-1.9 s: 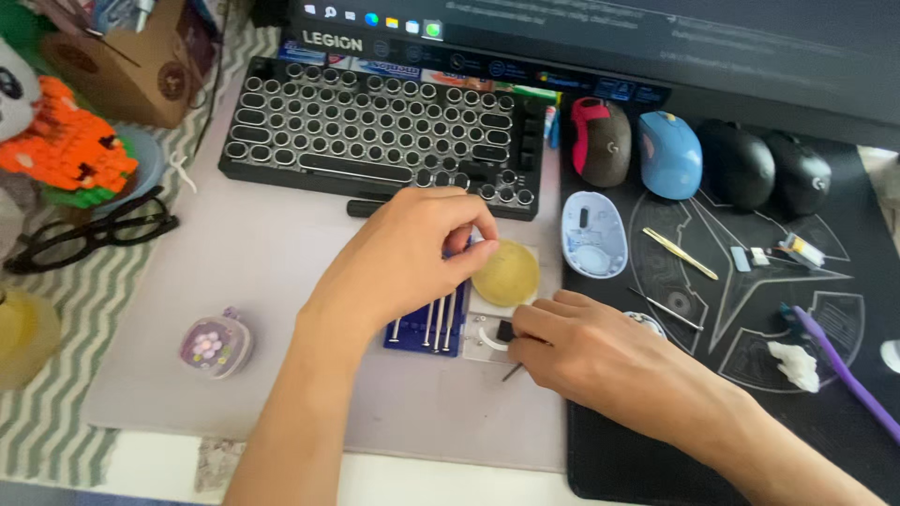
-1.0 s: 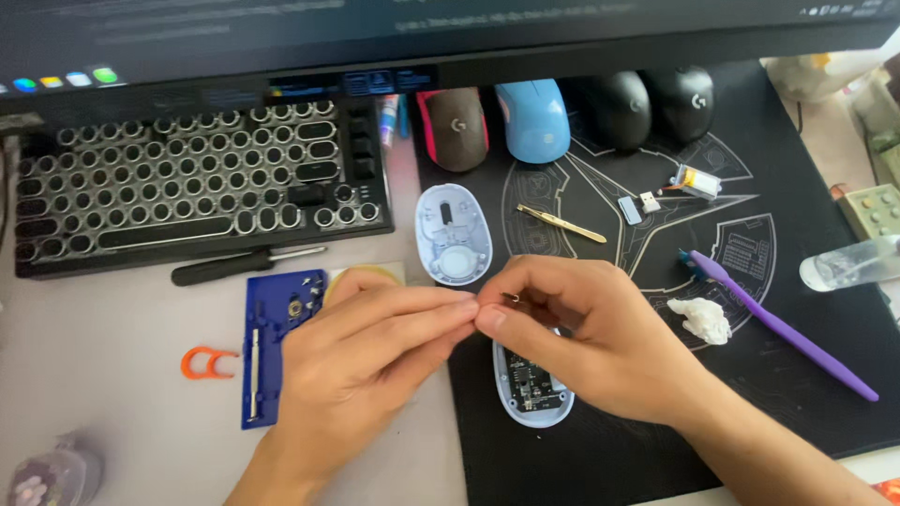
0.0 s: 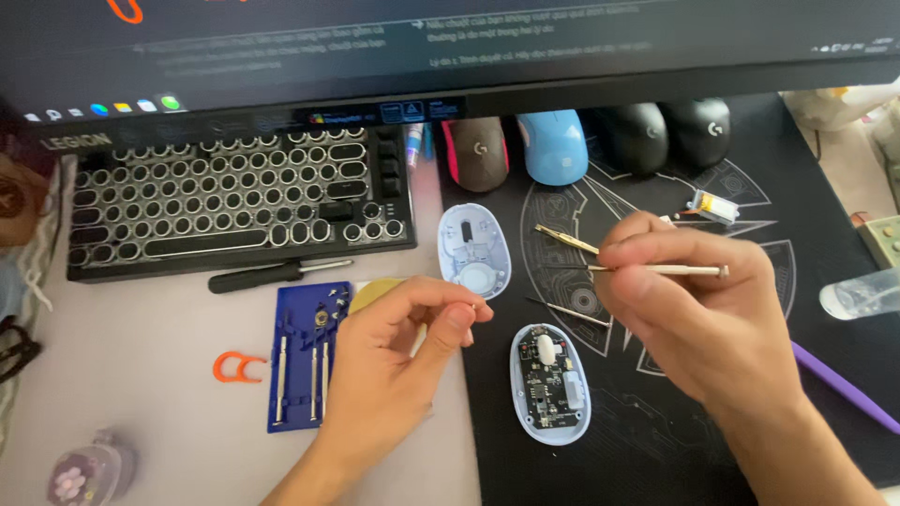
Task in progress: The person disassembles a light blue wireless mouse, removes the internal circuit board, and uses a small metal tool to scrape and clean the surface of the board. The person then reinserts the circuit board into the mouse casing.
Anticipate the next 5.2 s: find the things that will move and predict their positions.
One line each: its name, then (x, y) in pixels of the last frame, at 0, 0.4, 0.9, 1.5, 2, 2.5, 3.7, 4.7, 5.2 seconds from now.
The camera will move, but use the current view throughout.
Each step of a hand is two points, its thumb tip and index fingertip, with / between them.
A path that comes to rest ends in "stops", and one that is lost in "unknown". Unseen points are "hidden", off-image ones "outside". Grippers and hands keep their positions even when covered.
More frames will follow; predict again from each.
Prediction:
light blue mouse base with circuit board: (550, 384) (550, 384) (550, 384) (550, 384) (550, 384) (550, 384) (528, 358) (523, 362) (523, 363)
silver precision screwdriver: (654, 268) (582, 323) (566, 327) (510, 330) (509, 326) hidden (577, 344) (597, 368) (607, 380)
left hand: (464, 307)/(479, 311) (478, 321)/(491, 319) (468, 319)/(476, 318) (468, 334)/(488, 321) (476, 332)/(483, 306) (570, 468)/(540, 302) (538, 375)/(535, 347) (526, 374)/(506, 385) (526, 375)/(508, 385)
right hand: (621, 279)/(609, 263) (555, 329)/(539, 330) (525, 338)/(504, 325) (530, 337)/(481, 330) (529, 331)/(482, 326) (622, 304)/(583, 289) (610, 384)/(578, 340) (577, 377)/(551, 335) (585, 374)/(588, 368)

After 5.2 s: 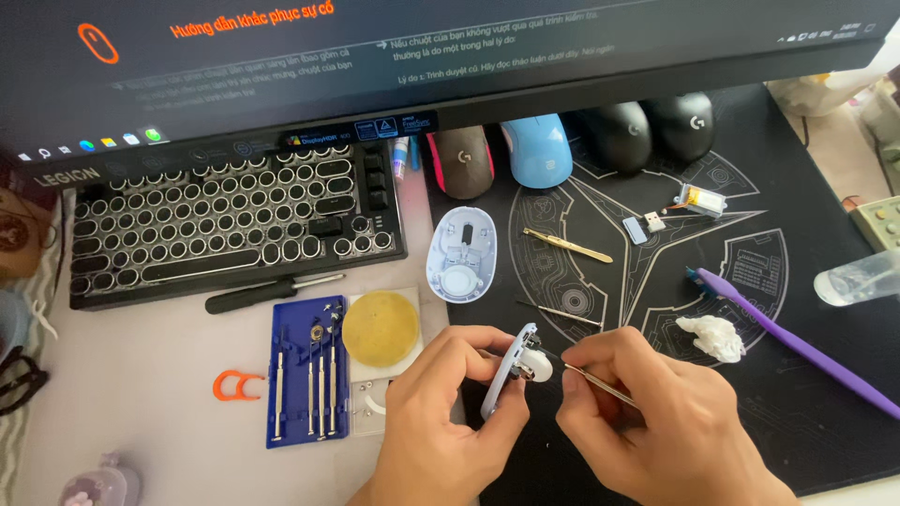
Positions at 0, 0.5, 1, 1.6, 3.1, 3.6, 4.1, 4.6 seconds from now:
light blue mouse base with circuit board: (512, 368) (504, 363) (509, 364) (488, 319) (484, 336) (488, 335) (488, 330) (499, 319)
silver precision screwdriver: (598, 381) (593, 373) (589, 366) (548, 294) (536, 313) (539, 314) (539, 308) (592, 272)
left hand: (516, 380)/(498, 391) (509, 371)/(487, 391) (515, 374)/(499, 383) (499, 324)/(490, 335) (492, 339)/(484, 353) (492, 345)/(480, 361) (495, 341)/(485, 350) (473, 324)/(474, 259)
right hand: (577, 376)/(578, 370) (562, 371)/(557, 356) (581, 371)/(584, 363) (569, 304)/(552, 316) (551, 323)/(560, 318) (557, 316)/(558, 346) (555, 303)/(552, 336) (583, 281)/(584, 281)

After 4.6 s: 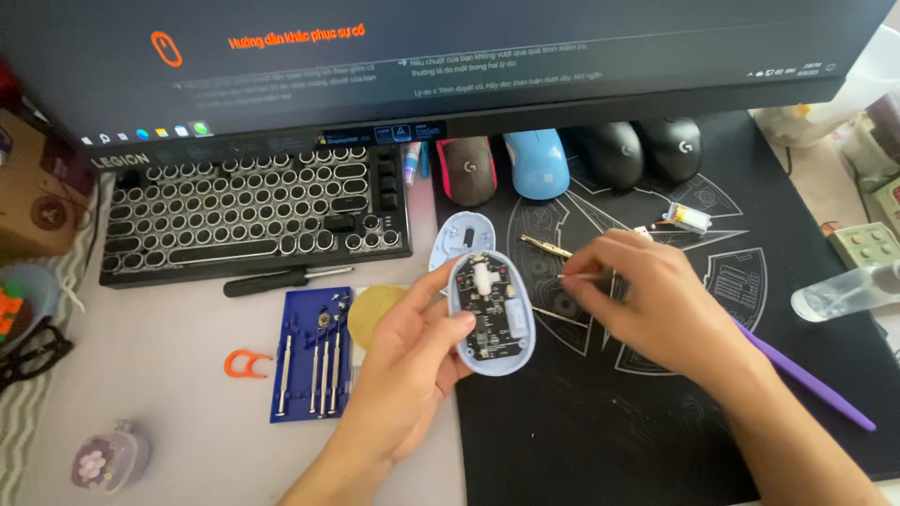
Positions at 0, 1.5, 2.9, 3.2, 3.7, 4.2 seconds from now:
light blue mouse base with circuit board: (491, 313) (506, 345) (525, 369) (521, 371) (500, 359) (500, 359)
silver precision screwdriver: (579, 277) (569, 293) stops
left hand: (467, 315)/(472, 259) (488, 354)/(496, 275) (539, 434)/(513, 311) (537, 438)/(521, 320) (349, 316)/(350, 317) (360, 340)/(358, 339)
right hand: (571, 285)/(572, 286) (563, 327)/(578, 320) (687, 239)/(684, 209) (684, 226)/(694, 193) (693, 191)/(696, 187) (405, 388)/(417, 391)

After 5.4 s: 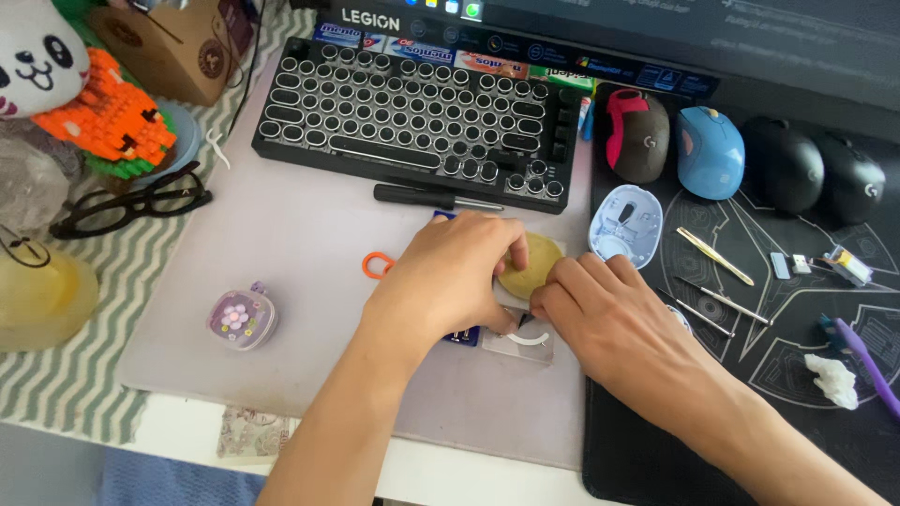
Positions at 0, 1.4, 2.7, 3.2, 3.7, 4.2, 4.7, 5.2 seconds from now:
small black rectangular pad: (522, 318) (726, 345) (682, 368) stops
left hand: (503, 331)/(512, 274) (710, 351)/(712, 345) (649, 355)/(650, 357) (654, 373)/(663, 371) (650, 369)/(652, 354) (652, 368)/(655, 362) (647, 367)/(669, 368) (651, 366)/(672, 362)
right hand: (551, 310)/(554, 314) (743, 357)/(741, 363) (702, 394)/(702, 384) (695, 399)/(695, 383) (700, 385)/(710, 380) (691, 392)/(698, 385) stops

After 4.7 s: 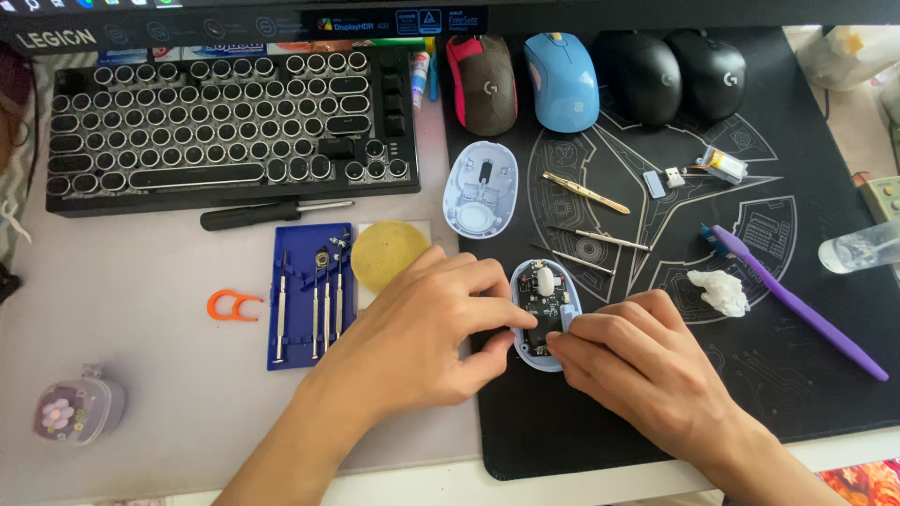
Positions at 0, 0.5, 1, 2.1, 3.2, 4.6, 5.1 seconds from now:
left hand: (507, 338)/(532, 332) (510, 336)/(531, 325) (522, 347)/(527, 341) (540, 341)/(530, 339) (538, 352)/(546, 311) (526, 324)/(531, 318) (524, 319)/(532, 317)
right hand: (559, 351)/(559, 342) (562, 353)/(560, 344) (559, 359)/(553, 346) (584, 358)/(579, 348) (568, 376)/(560, 353) (589, 343)/(561, 330) (594, 311)/(563, 310)

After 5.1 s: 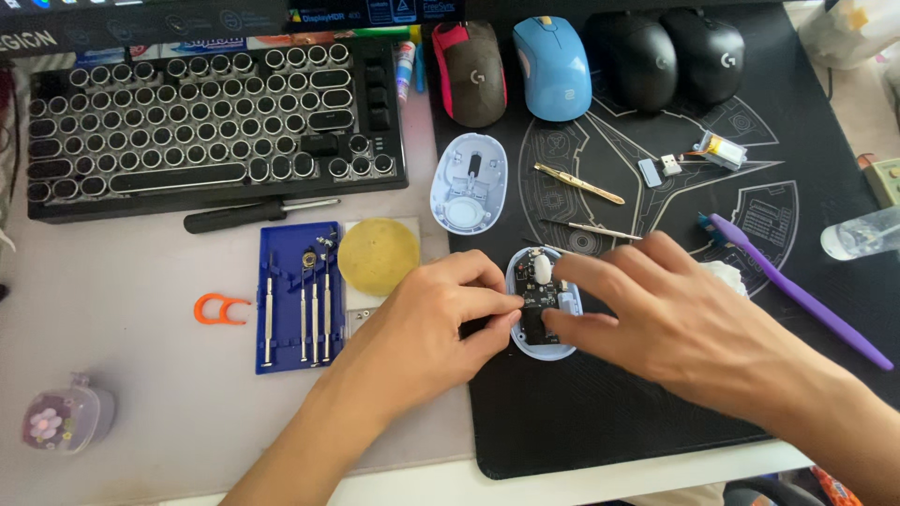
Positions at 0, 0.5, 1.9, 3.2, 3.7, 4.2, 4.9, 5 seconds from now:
light blue mouse base with circuit board: (543, 304) (543, 304) (546, 302) (450, 253) (444, 256) (432, 248) (443, 278) (441, 278)
thin silver precision screwdriver: (560, 250) (560, 250) (560, 250) (560, 250) (556, 247) (551, 244) (512, 286) (510, 285)
small black rectangular pad: (537, 325) (537, 323) (569, 305) (460, 231) (449, 225) (441, 229) hidden hidden
left hand: (515, 317)/(524, 314) (513, 315)/(525, 311) (543, 356)/(554, 259) (465, 240)/(472, 202) (460, 243)/(454, 202) (444, 252)/(445, 180) (478, 284)/(468, 243) (478, 286)/(463, 247)
right hand: (587, 306)/(556, 307) (582, 304)/(555, 302) (593, 338)/(572, 283) (580, 233)/(573, 216) (547, 267)/(552, 265) (572, 254)/(542, 245) (526, 284)/(505, 281) (517, 297)/(507, 288)

